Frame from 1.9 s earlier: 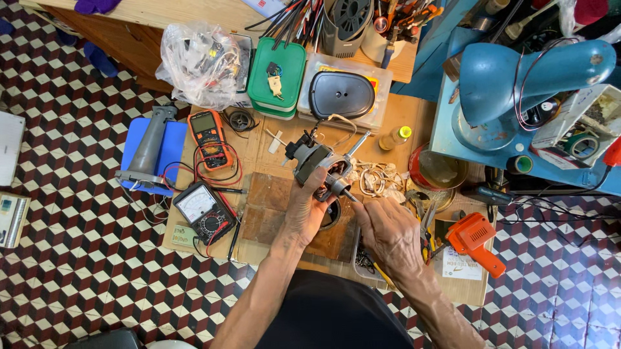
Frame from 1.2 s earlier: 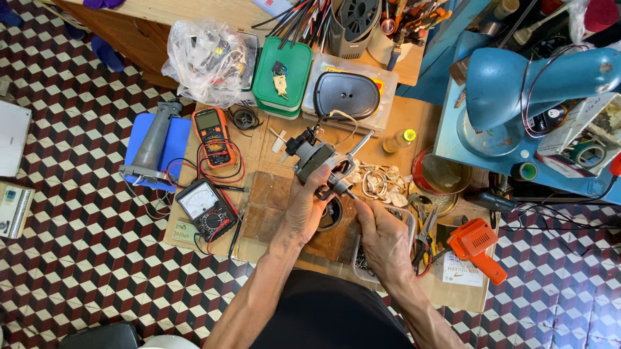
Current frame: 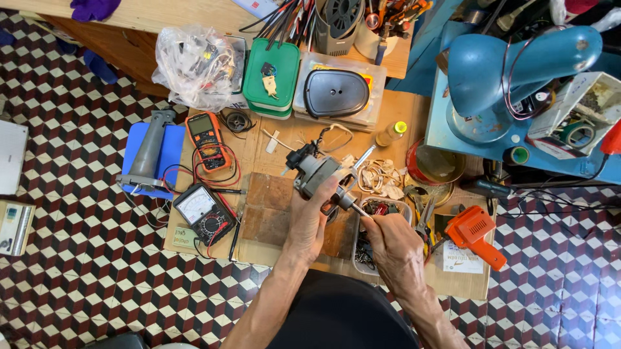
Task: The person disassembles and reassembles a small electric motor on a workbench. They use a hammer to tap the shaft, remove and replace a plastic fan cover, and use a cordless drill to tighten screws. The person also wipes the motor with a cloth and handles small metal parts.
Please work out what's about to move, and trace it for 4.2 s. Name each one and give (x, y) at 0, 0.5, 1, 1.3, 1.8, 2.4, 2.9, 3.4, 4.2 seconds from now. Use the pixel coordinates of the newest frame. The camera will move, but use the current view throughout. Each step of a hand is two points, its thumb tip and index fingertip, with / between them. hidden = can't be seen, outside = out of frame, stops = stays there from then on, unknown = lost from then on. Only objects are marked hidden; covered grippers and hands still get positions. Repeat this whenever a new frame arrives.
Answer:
small electric motor with shaft and cord: (320, 177) (311, 185) (283, 200) (275, 215) (274, 220) (278, 221) (275, 221) (271, 216) (279, 208)
round red tin: (436, 162) (436, 162) (436, 162) (440, 171) (422, 130) (414, 131) (420, 133) (438, 168) (438, 168)
left hand: (331, 185)/(329, 171) (306, 185)/(303, 174) (291, 202)/(277, 192) (284, 215)/(271, 208) (287, 222)/(268, 215) (293, 223)/(269, 217) (294, 224)/(260, 218) (291, 221)/(252, 219) (298, 216)/(255, 207)
right hand: (365, 221)/(371, 225) (350, 210)/(350, 231) (466, 186)/(467, 184) (460, 183)/(460, 187) (457, 162)/(453, 160) (432, 190)/(431, 182) (437, 153)/(438, 156) (442, 195)/(447, 200) (430, 178)/(443, 170)

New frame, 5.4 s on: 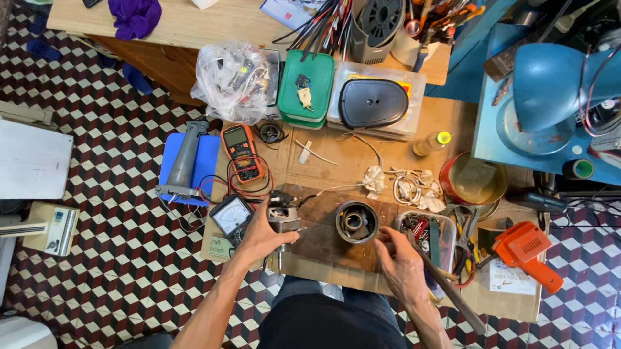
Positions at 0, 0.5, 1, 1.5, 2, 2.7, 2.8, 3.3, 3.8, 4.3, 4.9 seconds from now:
small electric motor with shaft and cord: (282, 217) (310, 222) (317, 220) (333, 212) (321, 221) stops
open can holding metal rings: (356, 222) (356, 222) (372, 230) (361, 164) (361, 168) (365, 176) stops
gray slotted plastic cover plate: (380, 16) (380, 16) (380, 16) (380, 16) (389, 1) (298, 122) (302, 157) (287, 175) (283, 173) (289, 171) (289, 171)
gray vented plastic motor housing: (374, 37) (374, 37) (374, 37) (374, 37) (374, 37) (381, 19) (379, 20) (388, 71) (383, 130) (346, 171) (342, 194)
left hand: (296, 238)/(271, 195) (303, 242)/(313, 204) (304, 236)/(322, 205) (318, 222)/(332, 189) (401, 34)/(389, 16) (293, 136)/(292, 141) (295, 163)/(293, 169) (269, 173)/(272, 178) (270, 177)/(264, 172) (302, 141)/(341, 148) (312, 158)/(328, 164)
right hand: (376, 243)/(384, 228) (349, 255)/(388, 226) (353, 240)/(403, 206) (346, 179)/(374, 131) (364, 171)/(389, 148) (377, 48)/(395, 30) (371, 42)/(377, 35) (373, 99)/(371, 80) (366, 159)/(364, 140) (345, 207)/(342, 189) (402, 207)/(376, 196)

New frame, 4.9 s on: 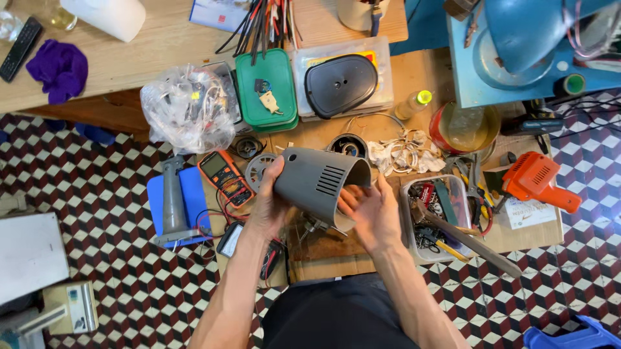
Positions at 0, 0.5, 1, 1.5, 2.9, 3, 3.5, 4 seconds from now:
gray vented plastic motor housing: (320, 182) (415, 143) (470, 143) (451, 135) (347, 201) (352, 200) (351, 190) (339, 198)
left hand: (274, 162)/(294, 158) (408, 120)/(381, 114) (522, 129)/(452, 107) (484, 121)/(432, 106) (305, 194)/(332, 182) (308, 194)/(337, 183) (315, 193)/(339, 183) (310, 203)/(331, 193)
right hand: (382, 175)/(353, 172) (437, 139)/(425, 131) (456, 144)/(444, 136) (454, 131)/(443, 128) (392, 179)/(387, 177) (390, 180)/(387, 178) (393, 179)/(375, 182) (439, 135)/(440, 131)

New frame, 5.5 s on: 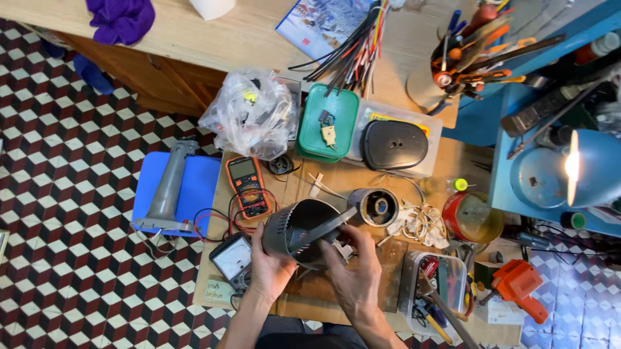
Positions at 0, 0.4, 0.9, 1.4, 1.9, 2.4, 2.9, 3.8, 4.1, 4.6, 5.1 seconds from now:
round red tin: (474, 217) (474, 217) (474, 217) (474, 217) (474, 217) (474, 217) (474, 217) (474, 217) (474, 217) (506, 231) (463, 203)
gray slotted plastic cover plate: (325, 229) (337, 235) (381, 226) (395, 189) (400, 59) (417, 75) stops
gray vented plastic motor housing: (302, 233) (325, 225) (366, 228) (380, 186) (396, 64) (408, 99) stops
crumpled white wiping cloth: (398, 222) (398, 222) (398, 222) (398, 222) (398, 222) (398, 222) (398, 222) (407, 207) (444, 245) (439, 267) (433, 264)
left hand: (258, 224)/(284, 216) (281, 215)/(314, 210) (332, 194)/(361, 202) (339, 149)/(362, 173) (267, 219)/(285, 219) (274, 224)/(279, 222) (357, 260)/(354, 250) (413, 219)/(413, 214) (439, 245)/(435, 237) (423, 275)/(420, 266) (418, 271)/(412, 262)
right hand: (323, 245)/(342, 225) (387, 234)/(395, 217) (407, 203)/(409, 189) (426, 192)/(416, 195) (423, 82)/(421, 89) (456, 170)/(440, 167) (520, 314)/(494, 302) (532, 336)/(514, 323) (498, 241)/(507, 243) (517, 238)/(511, 236) (481, 231)/(476, 234)

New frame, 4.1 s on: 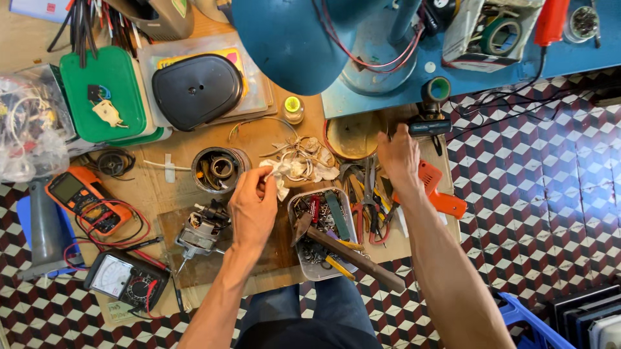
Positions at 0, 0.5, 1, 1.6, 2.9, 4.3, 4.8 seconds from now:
round red tin: (353, 136) (382, 120) (331, 108) (329, 94) stops
crumpled white wiping cloth: (278, 175) (275, 204) (271, 203) (279, 197) (279, 201) hidden (297, 245)
left hand: (270, 178)/(268, 171) (266, 218)/(265, 208) (261, 215)/(258, 206) (267, 206)/(265, 200) (286, 219)/(288, 204) (332, 197)/(349, 177) (272, 246)/(287, 227)
right hand: (382, 133)/(398, 131) (404, 121)/(401, 121) (369, 129)/(371, 134) (382, 153)/(382, 152) (290, 205)/(284, 187) (374, 241)/(356, 192) (306, 267)/(290, 236)

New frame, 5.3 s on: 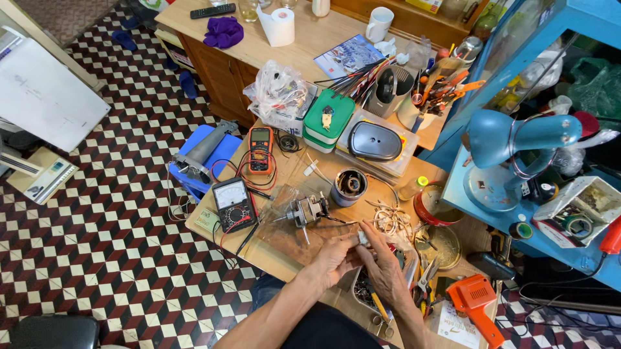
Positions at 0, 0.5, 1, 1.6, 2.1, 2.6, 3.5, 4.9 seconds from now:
crumpled white wiping cloth: (363, 238) (359, 223) (333, 209) (337, 215) (395, 234) (450, 204) stops
orange digital multimeter: (260, 150) (260, 150) (260, 150) (270, 133) stops
wooden-handled hammer: (394, 298) (394, 298) (394, 298) (394, 298) (397, 289) (400, 278) (433, 256) (440, 239)
red lighter: (384, 245) (384, 245) (384, 245) (384, 245) (384, 245) (384, 245) (380, 233) (386, 195)
left hand: (358, 235)/(365, 236) (323, 250)/(324, 254) (263, 192)/(261, 191) (282, 151)/(256, 123) (279, 153)/(261, 121) (332, 215)/(334, 185) (377, 241)/(369, 240) (357, 224)/(356, 217)
right hand: (362, 250)/(366, 224) (368, 227)/(364, 240) (337, 217)/(342, 222) (348, 230)/(348, 234) (398, 244)/(399, 249) (382, 262)/(387, 255) (429, 245)/(436, 248) (389, 283)/(394, 283)

